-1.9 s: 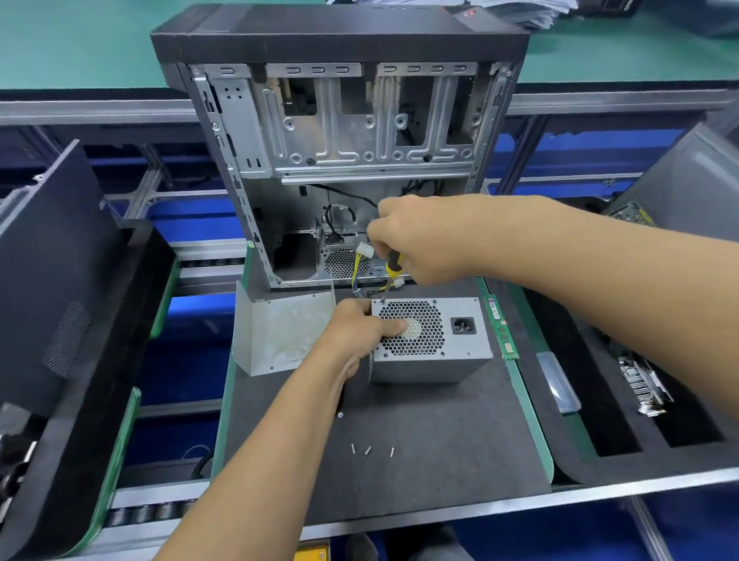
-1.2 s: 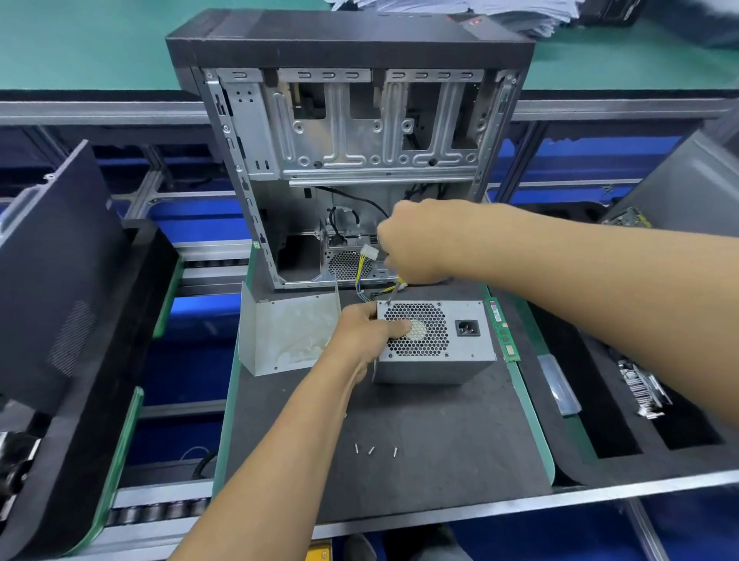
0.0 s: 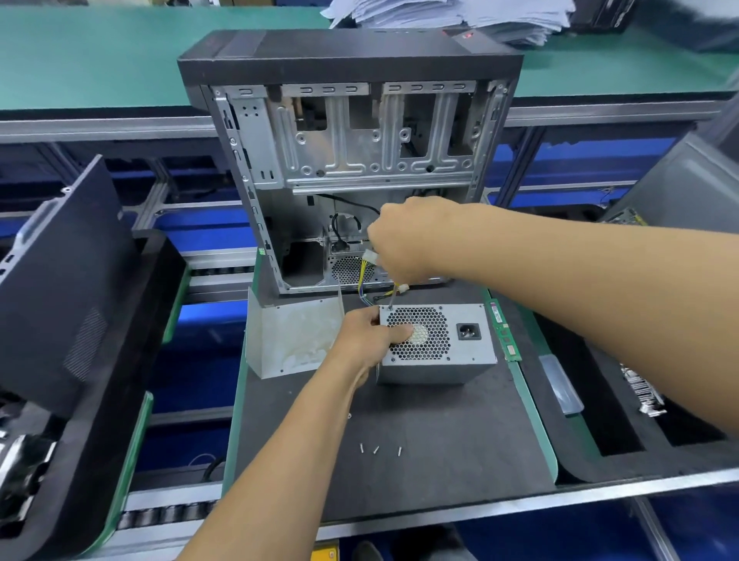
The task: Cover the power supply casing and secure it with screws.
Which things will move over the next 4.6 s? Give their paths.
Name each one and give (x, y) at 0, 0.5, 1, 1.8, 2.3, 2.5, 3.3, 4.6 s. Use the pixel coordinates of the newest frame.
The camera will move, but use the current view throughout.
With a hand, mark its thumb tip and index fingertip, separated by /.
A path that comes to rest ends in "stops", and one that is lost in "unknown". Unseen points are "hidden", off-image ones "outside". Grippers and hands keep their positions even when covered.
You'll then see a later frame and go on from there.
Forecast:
yellow and black screwdriver: (396, 287) (392, 290) (397, 285) (397, 271) (395, 278) (395, 281) (397, 279) (446, 273)
left hand: (412, 332)/(408, 322) (410, 328)/(407, 319) (412, 329)/(407, 320) (411, 327)/(405, 320) (414, 332)/(407, 325) (414, 332)/(407, 325) (414, 332)/(406, 326) (339, 344)/(345, 360)
right hand: (385, 251)/(391, 248) (379, 274)/(393, 257) (388, 268)/(390, 251) (374, 253)/(404, 232) (376, 280)/(401, 250) (382, 261)/(392, 248) (397, 260)/(396, 250) (467, 278)/(460, 277)

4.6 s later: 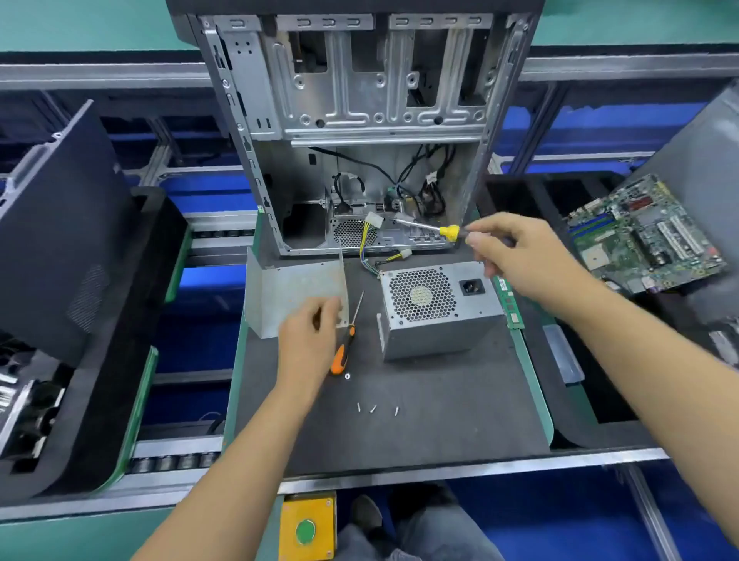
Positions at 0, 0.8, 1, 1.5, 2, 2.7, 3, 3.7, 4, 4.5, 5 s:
yellow and black screwdriver: (450, 232) (471, 269) (469, 277) (456, 281) (451, 280) (470, 271) (480, 267) (478, 267) (480, 268) (468, 285) (502, 275)
small silver screw: (396, 411) (396, 352) (395, 335) (395, 289) (394, 301) (372, 287) hidden hidden hidden hidden hidden
left hand: (337, 305)/(343, 320) (386, 362)/(390, 354) (370, 302)/(376, 300) (381, 294)/(391, 290) (381, 305)/(384, 291) (363, 289)/(365, 286) (391, 303)/(377, 305) (395, 306)/(391, 310) (396, 307)/(393, 312) (373, 304)/(380, 297) (438, 325)/(422, 296)
right hand: (471, 237)/(465, 237) (489, 269)/(488, 265) (493, 253)/(487, 275) (482, 257)/(467, 280) (471, 252)/(467, 275) (490, 244)/(473, 271) (503, 243)/(477, 267) (500, 243)/(476, 266) (500, 243)/(481, 267) (483, 251)/(477, 280) (522, 242)/(518, 268)

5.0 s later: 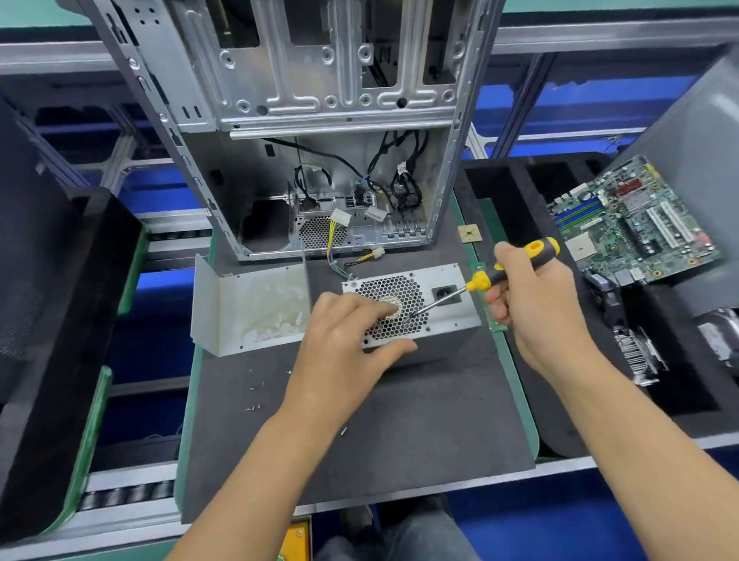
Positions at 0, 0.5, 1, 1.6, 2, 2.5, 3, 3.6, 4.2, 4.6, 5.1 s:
grey power supply unit: (416, 312) (414, 307) (413, 308) (414, 311) (416, 314) (415, 315) (415, 318) (414, 329) stops
yellow and black screwdriver: (479, 282) (499, 289) (476, 280) (448, 269) (451, 285) (451, 290) (454, 294) (455, 294) (453, 302) stops
small silver screw: (343, 430) hidden hidden hidden hidden hidden hidden (343, 435) (356, 341) (371, 345) (374, 342)
left hand: (407, 342)/(389, 309) (426, 332)/(420, 314) (428, 323)/(427, 321) (426, 325)/(421, 323) (429, 325)/(423, 320) (433, 327)/(422, 319) (436, 343)/(421, 317) (344, 434)/(340, 429) (344, 343)/(350, 334) (359, 345)/(365, 340) (361, 348)/(367, 337)
right hand: (500, 244)/(496, 274) (520, 249)/(519, 277) (479, 238)/(508, 261) (402, 274)/(455, 251) (416, 274)/(460, 246) (442, 284)/(445, 273) (426, 263)/(475, 256) (450, 293)/(452, 276) (439, 303)/(447, 277) (452, 290)/(446, 281) (458, 291)/(449, 288)

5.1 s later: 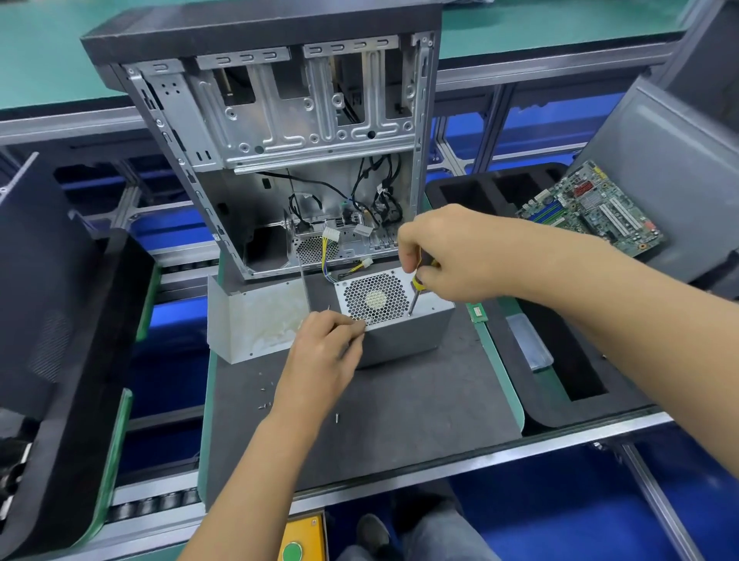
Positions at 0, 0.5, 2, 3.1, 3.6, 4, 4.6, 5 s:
yellow and black screwdriver: (420, 280) (418, 284) (424, 276) (419, 276) (418, 274) (419, 276) (409, 265) (411, 265)
left hand: (353, 336)/(358, 326) (341, 342)/(336, 324) (375, 259)/(379, 248) (397, 268)/(386, 278) (399, 268)/(397, 272) (393, 257)/(399, 259) (420, 277)/(416, 274) (416, 282)/(408, 276)
right hand: (421, 271)/(413, 269) (397, 281)/(424, 263) (421, 266)/(415, 252) (411, 268)/(406, 262) (408, 267)/(413, 246) (409, 275)/(406, 253) (371, 222)/(382, 223) (398, 181)/(409, 227)

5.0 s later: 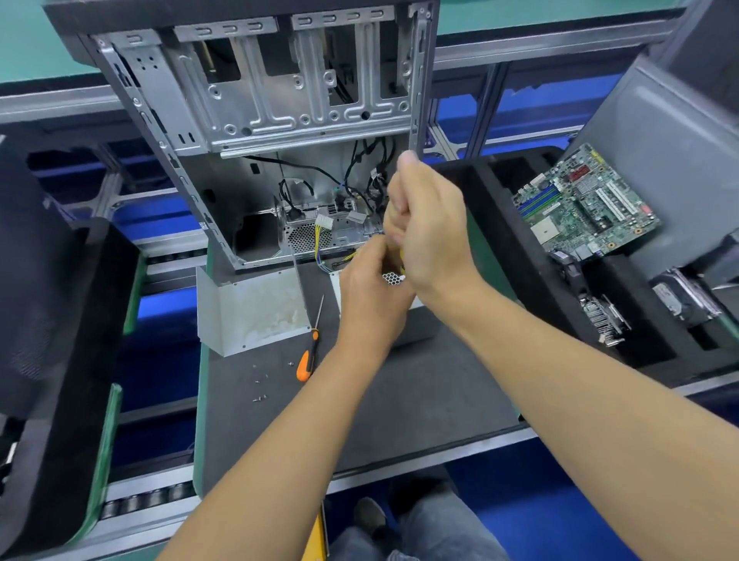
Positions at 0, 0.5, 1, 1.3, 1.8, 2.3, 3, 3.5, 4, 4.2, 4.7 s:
yellow and black screwdriver: (411, 253) (413, 253) (407, 253) (417, 258) (420, 258) (416, 263) (408, 254) (415, 265) (399, 246) (417, 253) (443, 217)
left hand: (415, 271)/(407, 265) (425, 266)/(424, 266) (408, 266)/(418, 263) (425, 270)/(424, 266) (433, 269)/(411, 259) (429, 274)/(414, 268) (420, 269)/(422, 273) (435, 274)/(411, 250) (407, 270)/(404, 261) (397, 283)/(381, 249) (387, 259)/(389, 255)
right hand: (398, 164)/(410, 213) (403, 241)/(399, 229) (403, 248)/(403, 234) (389, 237)/(450, 224) (394, 221)/(445, 222) (394, 233)/(446, 221) (396, 260)/(387, 228) (377, 233)/(446, 227) (392, 245)/(383, 222) (413, 219)/(410, 197) (467, 190)/(475, 175)

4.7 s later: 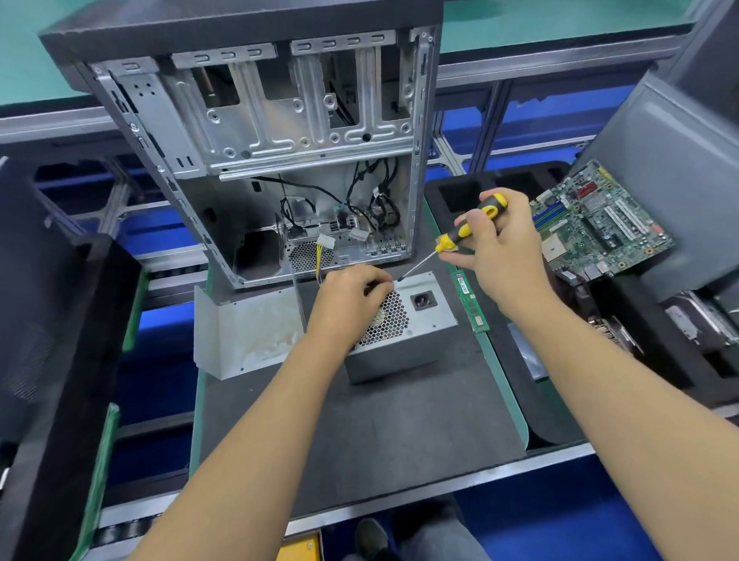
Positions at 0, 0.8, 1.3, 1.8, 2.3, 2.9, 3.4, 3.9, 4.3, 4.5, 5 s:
yellow and black screwdriver: (446, 243) (419, 237) (402, 234) (394, 242) (393, 241) (398, 239) (395, 231) (400, 229) (389, 234) stops
left hand: (388, 283)/(390, 279) (387, 284)/(391, 282) (386, 283)/(390, 283) (394, 279)/(389, 283) (409, 266)/(388, 238) (425, 247)/(405, 222) (414, 240)/(407, 223) (413, 238)/(402, 225) (416, 241)/(395, 222) (403, 239)/(406, 227) (406, 243)/(405, 227)
right hand: (471, 215)/(479, 201) (430, 205)/(431, 187) (404, 205)/(385, 188) (358, 214)/(385, 190) (367, 205)/(389, 192) (375, 200)/(417, 195) (402, 189)/(403, 192) (380, 198)/(417, 191) (379, 209)/(386, 205) (384, 196)/(401, 188) (388, 201)/(399, 193)

